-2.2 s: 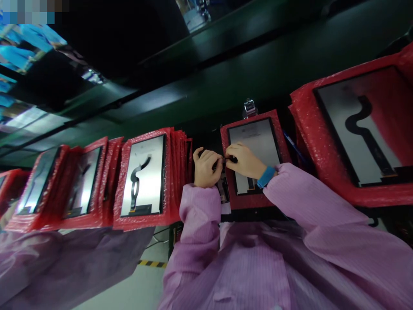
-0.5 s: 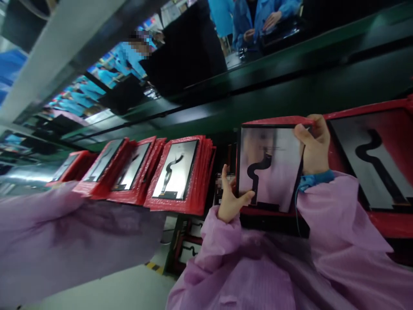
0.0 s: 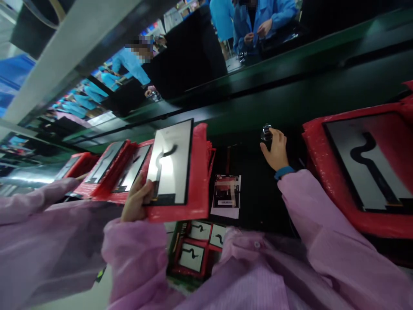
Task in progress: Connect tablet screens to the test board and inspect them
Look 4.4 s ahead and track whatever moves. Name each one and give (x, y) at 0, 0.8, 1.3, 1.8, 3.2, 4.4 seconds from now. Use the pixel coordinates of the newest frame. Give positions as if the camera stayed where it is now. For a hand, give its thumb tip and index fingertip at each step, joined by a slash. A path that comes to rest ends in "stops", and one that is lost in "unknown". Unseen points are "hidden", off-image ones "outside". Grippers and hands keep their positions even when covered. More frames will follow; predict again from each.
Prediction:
tablet screen with silver back and black ribbon: (372, 162) (372, 162) (372, 162) (377, 162) (277, 185) (269, 175)
red bubble wrap sleeve: (368, 169) (368, 169) (368, 169) (372, 169) (273, 190) (268, 178)
left hand: (160, 180)/(157, 175) (175, 195)/(174, 183) (288, 208)/(293, 202) (338, 205)/(331, 187) (256, 191)/(252, 191) unknown
right hand: (262, 143)/(269, 128) (263, 143)/(272, 122) (331, 210)/(336, 194) (348, 215)/(349, 208) (309, 215)/(311, 199) (293, 204)/(301, 201)

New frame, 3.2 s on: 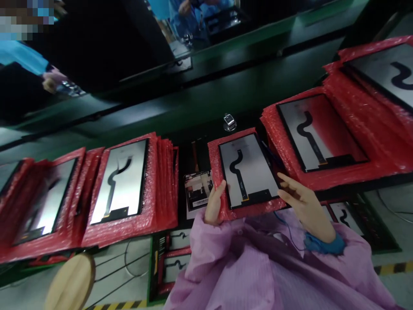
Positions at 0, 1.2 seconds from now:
tablet screen with silver back and black ribbon: (248, 170) (240, 162)
red bubble wrap sleeve: (245, 175) (239, 165)
right hand: (277, 189)/(277, 174) (263, 183)/(270, 179)

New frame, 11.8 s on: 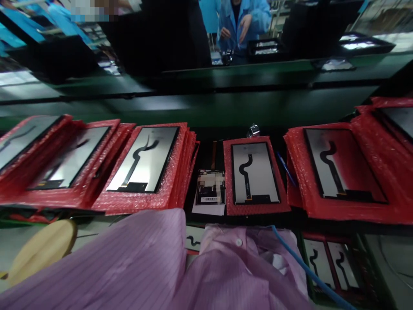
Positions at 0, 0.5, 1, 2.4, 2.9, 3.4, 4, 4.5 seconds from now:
orange flex cable of the test board: (214, 155) (214, 155) (214, 155) (214, 155) (214, 155) (216, 151) (220, 144) (229, 165)

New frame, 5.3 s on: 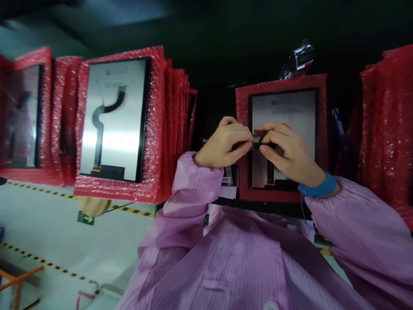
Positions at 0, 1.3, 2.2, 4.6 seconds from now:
tablet screen with silver back and black ribbon: (283, 139) (283, 138) (289, 149) (244, 151)
orange flex cable of the test board: (248, 140) (248, 141) (229, 132) (229, 132)
left hand: (251, 143)/(246, 151) (254, 145)/(245, 150) (232, 179)/(234, 170) (203, 169)/(213, 130)
right hand: (262, 147)/(266, 152) (259, 147)/(263, 152) (296, 172)/(299, 151) (268, 165)/(279, 122)

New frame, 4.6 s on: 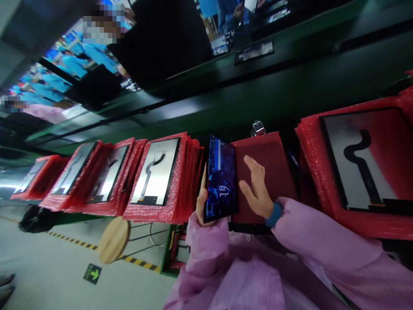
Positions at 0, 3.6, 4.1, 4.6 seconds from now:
tablet screen with silver back and black ribbon: (221, 178) (225, 189) (233, 178) (228, 180)
right hand: (238, 186)/(240, 161) (224, 228)/(217, 208) (232, 231)/(235, 199) (232, 224)/(223, 206)

